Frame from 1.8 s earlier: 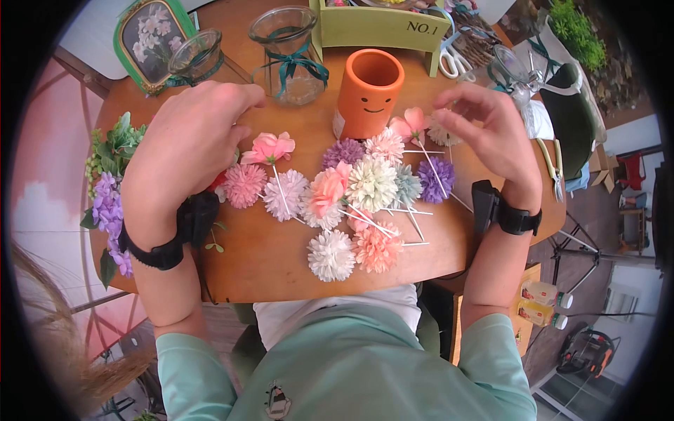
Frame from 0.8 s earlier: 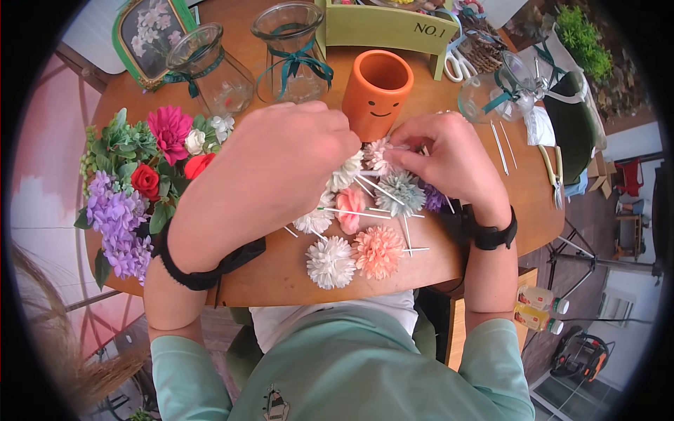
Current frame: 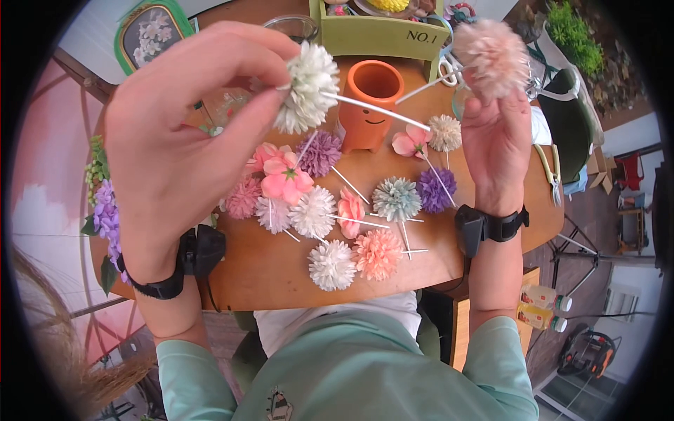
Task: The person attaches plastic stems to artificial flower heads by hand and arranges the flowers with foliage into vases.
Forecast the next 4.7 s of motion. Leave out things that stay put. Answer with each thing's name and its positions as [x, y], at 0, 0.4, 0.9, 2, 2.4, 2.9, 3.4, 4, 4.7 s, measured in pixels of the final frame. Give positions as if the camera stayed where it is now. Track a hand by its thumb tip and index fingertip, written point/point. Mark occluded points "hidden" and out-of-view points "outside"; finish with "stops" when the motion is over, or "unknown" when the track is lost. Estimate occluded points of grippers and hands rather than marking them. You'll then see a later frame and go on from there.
greenish-white pompom flower: [306, 87] [326, 39] [344, 67] [357, 73] [348, 63] [356, 63] [348, 49] [348, 50] [335, 67]
pale peach pompom flower: [491, 59] [428, 59] [404, 76] [410, 64] stops
cream pompom flower: [444, 133] [444, 133] [444, 133] [545, 85] [419, 70] [379, 99] [382, 95] [381, 92] [377, 87]
violet pompom flower: [436, 189] [436, 189] [436, 189] [436, 189] [436, 189] [436, 189] [434, 181] outside [385, 25]
left hand: [255, 93]/[269, 76] [292, 74]/[306, 54] [312, 77]/[329, 41] [328, 101]/[347, 58] [315, 79]/[324, 56] [379, 112]/[372, 32] [365, 109]/[366, 54] [356, 114]/[360, 77] [354, 109]/[352, 40]
right hand: [509, 87]/[494, 54] [454, 73]/[445, 60] [438, 76]/[429, 65] [523, 93]/[571, 90] [435, 106]/[442, 66] [429, 112]/[410, 59] [441, 204]/[430, 167] [543, 17]/outside [423, 31]/outside

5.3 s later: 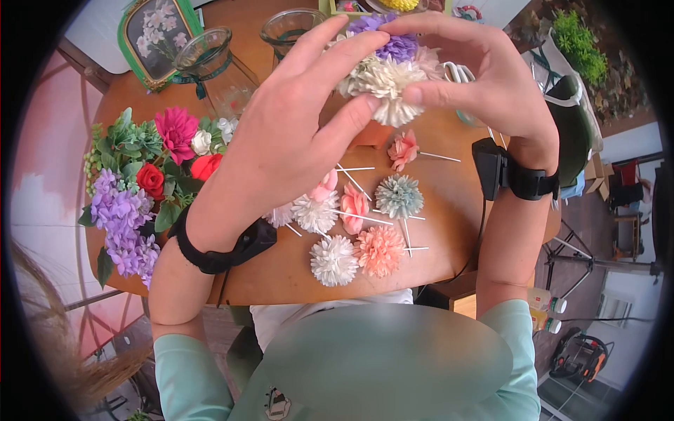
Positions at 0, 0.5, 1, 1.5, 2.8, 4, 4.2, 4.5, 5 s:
cream pompom flower: [385, 88] [389, 95] [388, 93] [391, 93] [394, 94] [393, 109] stops
violet pompom flower: [388, 38] [394, 35] [391, 39] [390, 35] [405, 52] [405, 41] stops
grey-blue pompom flower: [399, 196] [399, 196] [434, 174] outside [365, 12] [349, 65] [340, 67] stops
left hand: [363, 103]/[376, 40] [376, 212]/[407, 197] [399, 200]/[429, 187] [221, 22]/outside [324, 73]/[350, 40] [318, 225]/[332, 215] [296, 205]/[309, 191] [312, 212]/[324, 201] [297, 194]/[317, 182]
right hand: [408, 92]/[388, 33] [412, 82]/[390, 11] [397, 88]/[379, 18] [402, 67]/[382, 8] [403, 99]/[370, 18] [372, 91]/[365, 9] [368, 72]/[365, 46] [376, 68]/[380, 53] [371, 79]/[373, 55]

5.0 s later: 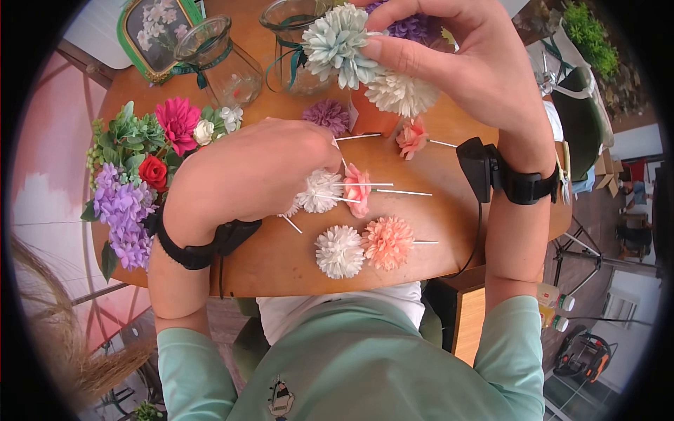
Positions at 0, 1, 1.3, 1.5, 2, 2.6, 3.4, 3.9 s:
grey-blue pompom flower: [342, 45] hidden hidden hidden [354, 37] [328, 37] [335, 49] [335, 49]
white pompom flower: [318, 191] [310, 46] [339, 35] [398, 20] [424, 13] [404, 32] [397, 30] [405, 38]
peach-pink rose: [357, 189] [357, 189] [357, 189] [357, 189] [357, 189] [357, 189] [357, 189] [363, 211]
left hand: [302, 183]/[323, 171] [219, 45]/[289, 23] [198, 38]/[311, 24] [288, 17]/[371, 34] [297, 10]/[319, 5] [335, 32]/outside [289, 100]/[286, 83] [352, 194]/[367, 192]
right hand: [376, 58]/[378, 34] outside [433, 7]/outside outside outside [417, 1]/outside [408, 15]/outside [394, 62]/[378, 18]

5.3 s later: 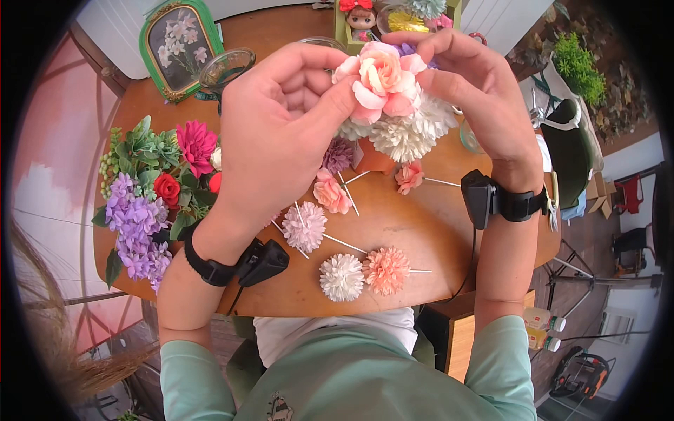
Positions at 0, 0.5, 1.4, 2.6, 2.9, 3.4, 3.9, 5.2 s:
grey-blue pompom flower: [353, 129] [353, 129] [353, 129] hidden hidden hidden hidden [335, 93]
peach-pink rose: [331, 192] [331, 192] [362, 223] [491, 76] [541, 43] [508, 46] [422, 61] [470, 56]
left hand: [361, 78]/[354, 66] [354, 91]/[345, 80] [345, 211]/[354, 209] [389, 123]/[385, 38] [384, 166]/[420, 118] [387, 163]/[409, 121] [382, 153]/[410, 111] [319, 106]/[325, 62]
right hand: [422, 72]/[411, 65] [419, 65]/[393, 47] [432, 63]/[403, 49] [490, 103]/[477, 30] [562, 31]/[507, 22] [520, 34]/[476, 25] [440, 22]/[415, 37] [393, 157]/[388, 138]

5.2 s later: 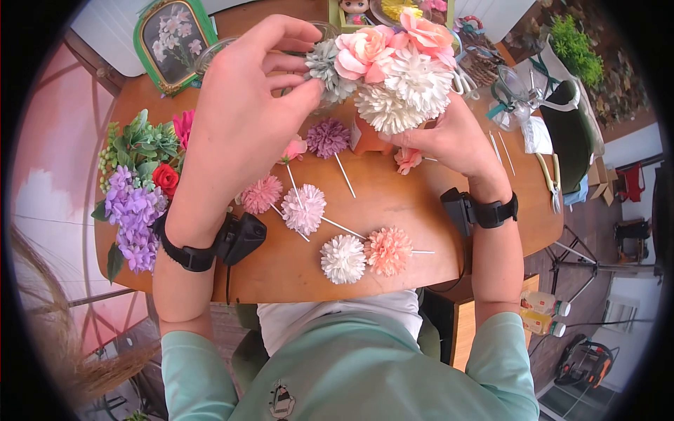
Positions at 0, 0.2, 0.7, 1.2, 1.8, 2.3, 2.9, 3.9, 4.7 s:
orange smiley-face vase: [371, 137] [369, 140] [377, 135] [396, 103] [396, 101] [396, 101] [396, 101] hidden hidden
grey-blue pompom flower: [330, 72] [347, 72] [378, 35] stops
small glass vase with teal ribbon: [482, 100] [482, 100] [482, 100] [482, 100] [482, 100] [480, 129] [409, 151] [375, 178] [375, 178]
mauve pompom flower: [327, 138] [327, 138] [327, 138] [327, 138] [327, 138] [327, 138] [331, 148] [410, 124] [417, 96]
pale pink pompom flower: [303, 208] [303, 208] [303, 208] [303, 208] [303, 208] [303, 208] [303, 208] [303, 208] [299, 159]
left hand: [313, 82]/[317, 40] [331, 75]/[324, 49] [332, 72]/[329, 49] [328, 68]/[328, 37] [390, 197]/[421, 168] [394, 203]/[398, 164] [313, 147]/[326, 132] [357, 132]/[408, 104] [278, 175]/[299, 143]
right hand: [391, 133]/[385, 115] [392, 134]/[388, 119] [398, 128]/[395, 116] [409, 103]/[409, 84] [486, 95]/[505, 67] [478, 124]/[487, 99] [402, 164]/[413, 120] [390, 166]/[395, 63] [424, 126]/[440, 79]

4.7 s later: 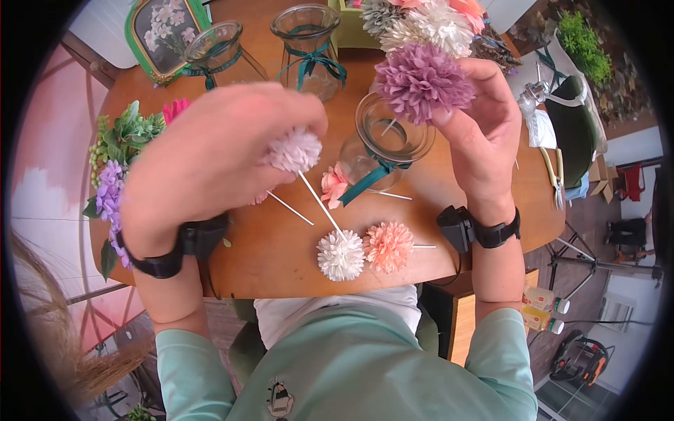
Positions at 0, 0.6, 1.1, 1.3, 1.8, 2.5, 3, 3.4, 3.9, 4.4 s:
mauve pompom flower: [423, 82] [443, 85] [438, 116] [438, 116] [438, 116] [443, 123] [449, 110] [453, 100] [444, 115] [440, 115]
pale pink pompom flower: [294, 149] [393, 52] [367, 110] [365, 109] [367, 110] [381, 131] [378, 109] [375, 92] [373, 85] [359, 95]
bright pink pompom flower: [261, 196] [261, 196] [261, 196] [261, 196] [258, 187] [474, 59] [488, 93] [446, 131] [411, 152] [400, 154]
left hand: [270, 167]/[294, 132] [360, 124]/[413, 89] [262, 129]/[303, 91] [231, 166]/[240, 136] [259, 156]/[272, 141] [245, 109]/[260, 94] [293, 151]/[303, 124] [386, 195]/[410, 206] [353, 94]/[369, 40] [368, 100]/[349, 88]
right hand: [431, 115]/[448, 65] [437, 117]/[450, 57] [392, 140]/[398, 70] [389, 133]/[398, 73] [393, 135]/[398, 72] [432, 105]/[411, 62] [442, 106]/[407, 71] [498, 89]/[406, 57] [420, 148]/[413, 62] [416, 149]/[402, 47]

